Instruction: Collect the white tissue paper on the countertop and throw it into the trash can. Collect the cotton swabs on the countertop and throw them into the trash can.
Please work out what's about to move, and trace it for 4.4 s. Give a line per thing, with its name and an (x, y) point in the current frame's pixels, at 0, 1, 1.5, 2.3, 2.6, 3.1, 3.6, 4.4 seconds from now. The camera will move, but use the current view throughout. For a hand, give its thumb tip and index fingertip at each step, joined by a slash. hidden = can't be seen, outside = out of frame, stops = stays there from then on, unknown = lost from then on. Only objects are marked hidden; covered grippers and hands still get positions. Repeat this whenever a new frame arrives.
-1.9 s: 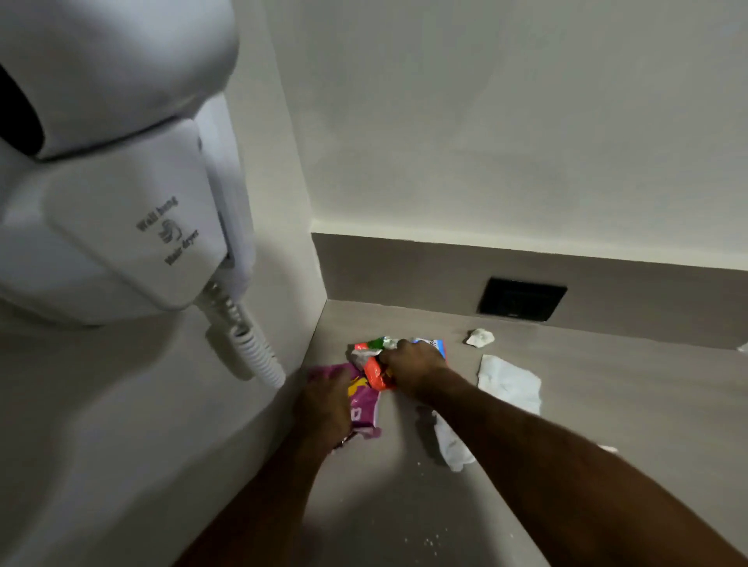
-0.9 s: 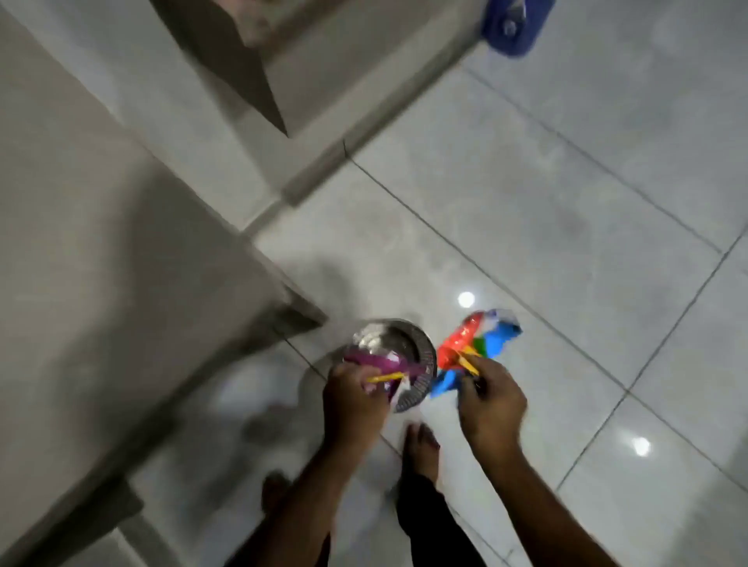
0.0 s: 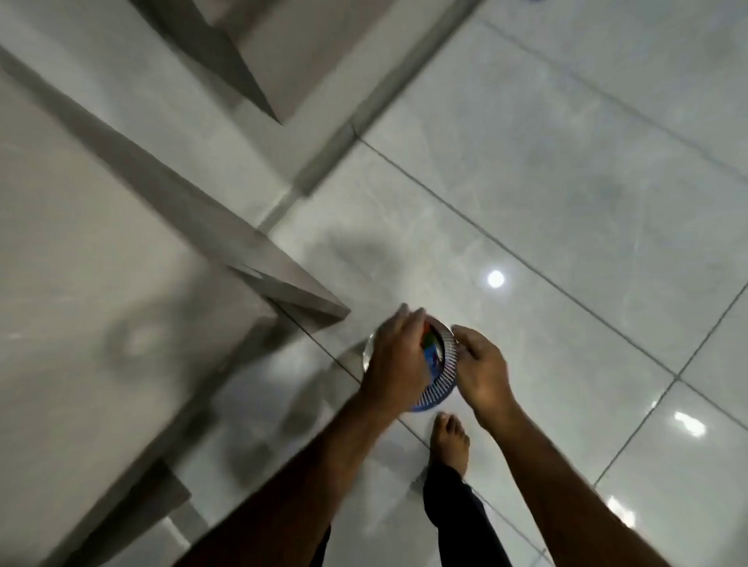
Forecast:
blue and orange snack wrapper: (430, 354) hidden hidden (411, 361) stops
flat white tissue: hidden outside outside (438, 341) (413, 331) stops
small white tissue wad: outside outside outside (397, 356) hidden hidden hidden hidden
white cotton swab: outside outside outside outside outside outside outside (433, 378)
left hand: (418, 350)/(418, 311) outside outside (389, 368)/(387, 364) (409, 373)/(401, 344) (156, 565)/(191, 511) outside (367, 424)/(368, 425)
right hand: (456, 352)/(445, 333) outside outside (433, 367)/(429, 364) (437, 369)/(429, 343) (336, 385)/(303, 343) outside (423, 390)/(424, 393)

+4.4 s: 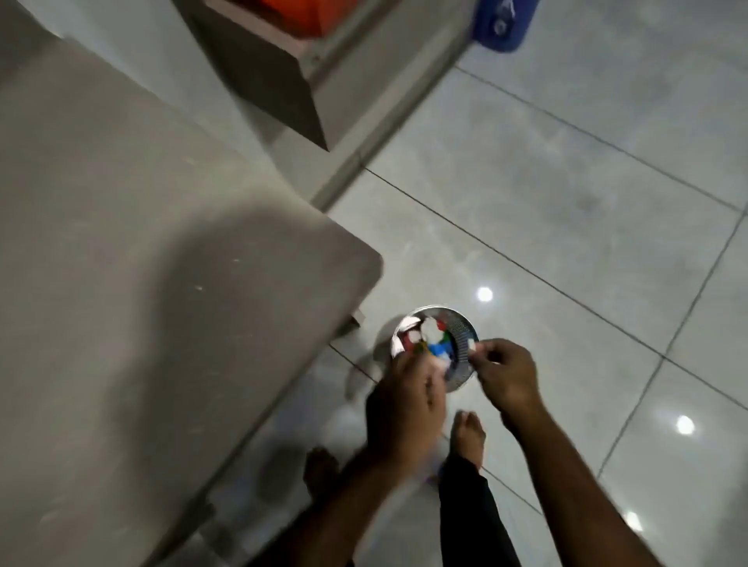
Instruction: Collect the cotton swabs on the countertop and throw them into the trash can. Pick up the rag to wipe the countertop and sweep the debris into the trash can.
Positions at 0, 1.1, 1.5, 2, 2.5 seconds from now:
left hand: (436, 370)/(437, 372) (490, 207)/(470, 179) (184, 76)/(108, 65) (178, 60)/(102, 50) (173, 61)/(113, 21)
right hand: (467, 354)/(468, 356) (491, 269)/(479, 257) outside outside outside

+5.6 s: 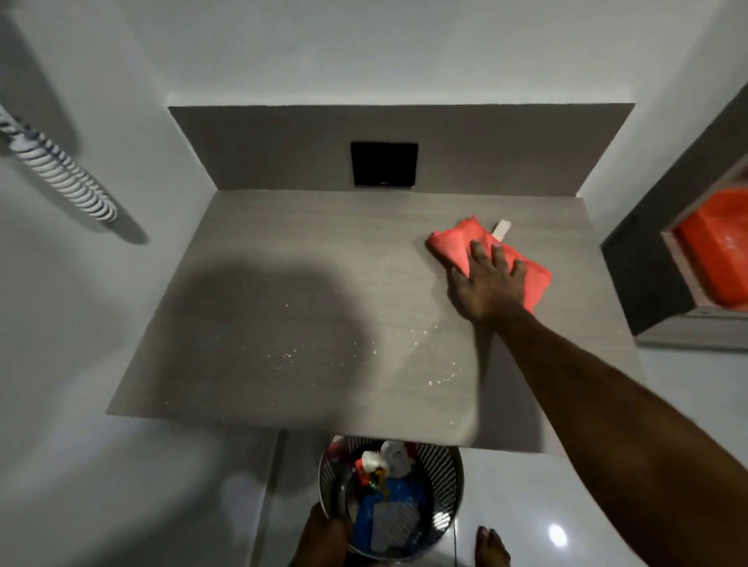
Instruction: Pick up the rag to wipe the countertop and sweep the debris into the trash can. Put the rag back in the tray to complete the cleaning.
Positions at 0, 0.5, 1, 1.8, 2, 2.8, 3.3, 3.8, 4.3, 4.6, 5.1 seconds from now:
coral pink rag: hidden hidden (339, 268) (231, 306) (202, 317) (302, 381) (509, 489) (575, 555) outside outside outside
round metal mesh trash can: hidden hidden (263, 480) (187, 493) (164, 497) (265, 525) (480, 551) outside outside outside hidden

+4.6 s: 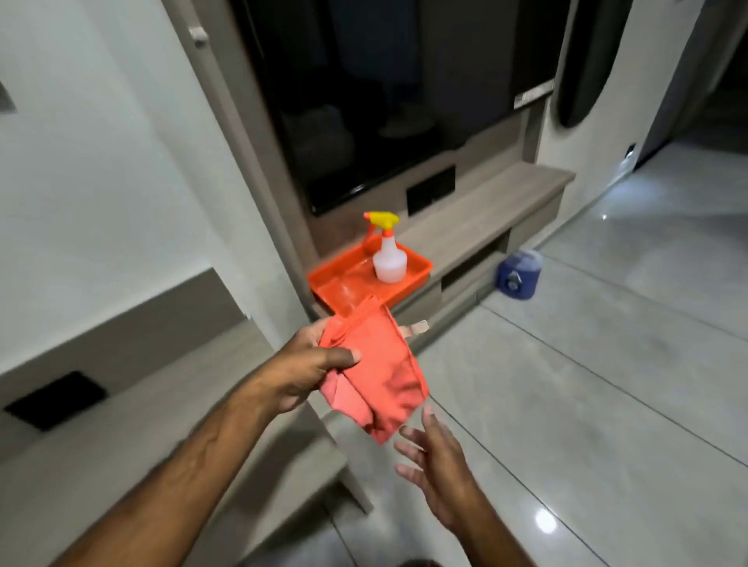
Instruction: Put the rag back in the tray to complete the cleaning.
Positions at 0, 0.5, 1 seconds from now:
coral pink rag: (374, 371) (340, 276) (344, 289)
left hand: (360, 364)/(362, 339) (313, 259)/(318, 251) (330, 278)/(343, 261)
right hand: (420, 409)/(408, 414) (355, 288)/(366, 275) (350, 296)/(359, 291)

